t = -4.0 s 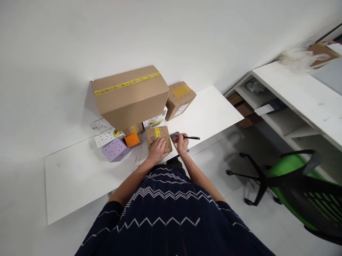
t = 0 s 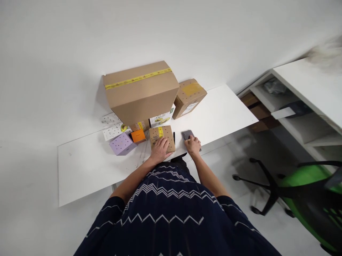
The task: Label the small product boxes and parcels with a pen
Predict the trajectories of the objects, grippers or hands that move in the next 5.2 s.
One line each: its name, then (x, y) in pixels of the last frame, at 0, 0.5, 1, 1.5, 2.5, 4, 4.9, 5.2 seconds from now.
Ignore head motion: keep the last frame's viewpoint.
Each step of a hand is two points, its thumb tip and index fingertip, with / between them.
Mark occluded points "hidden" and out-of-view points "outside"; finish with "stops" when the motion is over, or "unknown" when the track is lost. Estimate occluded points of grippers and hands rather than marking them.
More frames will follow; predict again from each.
small cardboard box with narrow yellow tape: (161, 138) (167, 136) (163, 140) (167, 131) (165, 127) (161, 130) stops
medium cardboard box with wide yellow tape and white label: (189, 97) (189, 97) (189, 97) (189, 97) (185, 96) (190, 103) (192, 124) (193, 116)
left hand: (172, 153)/(170, 142) (163, 146)/(160, 139) (152, 146)/(148, 138) (154, 140)/(153, 134) (161, 143)/(160, 137) (170, 112)/(169, 114) (185, 138)/(177, 133) (185, 141)/(175, 130)
right hand: (186, 141)/(190, 136) (180, 136)/(179, 136) (166, 147)/(169, 146) (166, 143)/(171, 144) (177, 101)/(183, 92) (201, 113)/(201, 106) (206, 128)/(200, 130) (208, 133)/(204, 123)

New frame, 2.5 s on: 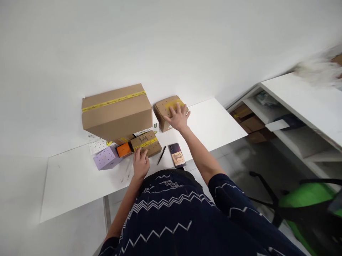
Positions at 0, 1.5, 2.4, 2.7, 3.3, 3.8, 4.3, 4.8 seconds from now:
medium cardboard box with wide yellow tape and white label: (170, 112) (175, 119) (178, 139) (179, 131) (178, 126) (172, 127) (170, 127) (174, 124)
left hand: (148, 157)/(148, 151) (156, 127)/(157, 128) (170, 153)/(165, 147) (172, 155)/(163, 144) (169, 142)/(164, 133) (168, 142)/(160, 133) (165, 133)/(163, 129) (172, 138)/(174, 132)
right hand: (164, 117)/(170, 108) (186, 128)/(187, 121) (193, 143)/(189, 144) (194, 148)/(191, 138) (185, 138)/(183, 134) (184, 139)/(182, 136) (177, 142)/(178, 142) (166, 155)/(165, 156)

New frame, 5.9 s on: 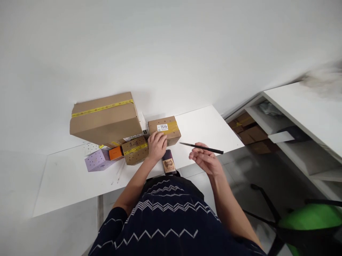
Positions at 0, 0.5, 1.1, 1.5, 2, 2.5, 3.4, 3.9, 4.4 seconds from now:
black pen: (202, 148) (180, 125) (177, 123) (176, 122) (190, 121) (181, 146) stops
left hand: (166, 141)/(167, 136) (172, 145)/(172, 137) (170, 144)/(171, 136) (170, 143)/(171, 135) (168, 143)/(170, 135) (164, 142)/(169, 134) stops
right hand: (198, 152)/(195, 147) (172, 123)/(171, 122) (168, 122)/(167, 124) (167, 122)/(167, 124) (179, 118)/(179, 121) (181, 152)/(181, 151) (162, 168)/(168, 155) (180, 170)/(173, 167) (186, 151)/(170, 154)

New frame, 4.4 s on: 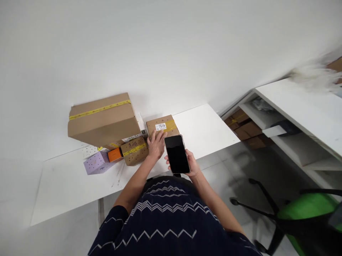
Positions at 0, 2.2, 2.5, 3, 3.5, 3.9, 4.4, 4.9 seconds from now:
medium cardboard box with wide yellow tape and white label: (162, 129) (162, 129) (162, 129) (162, 129) (162, 129) (162, 129) (162, 129) (171, 124)
smartphone: (177, 154) (179, 137) (184, 135) (187, 134) (192, 154) (169, 160) stops
left hand: (163, 142)/(166, 133) (165, 143)/(162, 133) (165, 143)/(163, 132) (164, 140)/(162, 131) (161, 140)/(164, 132) (159, 140)/(162, 134) (153, 142)/(151, 136) unknown
right hand: (184, 148)/(169, 152) (180, 132)/(165, 132) (183, 131)/(167, 130) (185, 131)/(169, 130) (192, 157)/(174, 156) (164, 167)/(162, 156) (166, 155)/(166, 152) (181, 124)/(178, 126)

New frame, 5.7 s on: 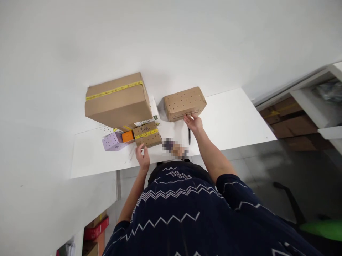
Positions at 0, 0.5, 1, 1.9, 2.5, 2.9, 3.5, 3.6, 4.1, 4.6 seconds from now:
small cardboard box with narrow yellow tape: (147, 135) (148, 134) (155, 139) (176, 128) (177, 128) stops
left hand: (145, 146)/(144, 143) (140, 137)/(140, 137) (150, 144)/(146, 137) (169, 136)/(160, 124) (167, 136)/(163, 127) (168, 134)/(164, 126) (169, 131)/(165, 124) (170, 131)/(167, 124) (167, 134)/(164, 127) (167, 133)/(164, 128)
right hand: (191, 114)/(191, 114) (166, 139)/(167, 137) (174, 134)/(168, 136) (193, 134)/(186, 135) (189, 134)/(186, 135) unknown

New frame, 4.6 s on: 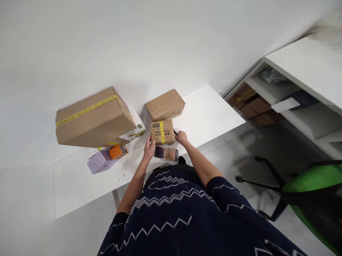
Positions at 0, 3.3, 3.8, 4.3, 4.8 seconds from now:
small cardboard box with narrow yellow tape: (162, 132) (170, 130) (170, 127) (172, 130) (172, 130)
black pen: (176, 133) (190, 135) (190, 125) stops
left hand: (155, 141)/(152, 135) (163, 138)/(159, 134) (178, 140)/(180, 131) (180, 142)/(182, 134) (180, 142)/(183, 134)
right hand: (176, 136)/(177, 134) (188, 127)/(185, 129) (179, 121)/(179, 121) stops

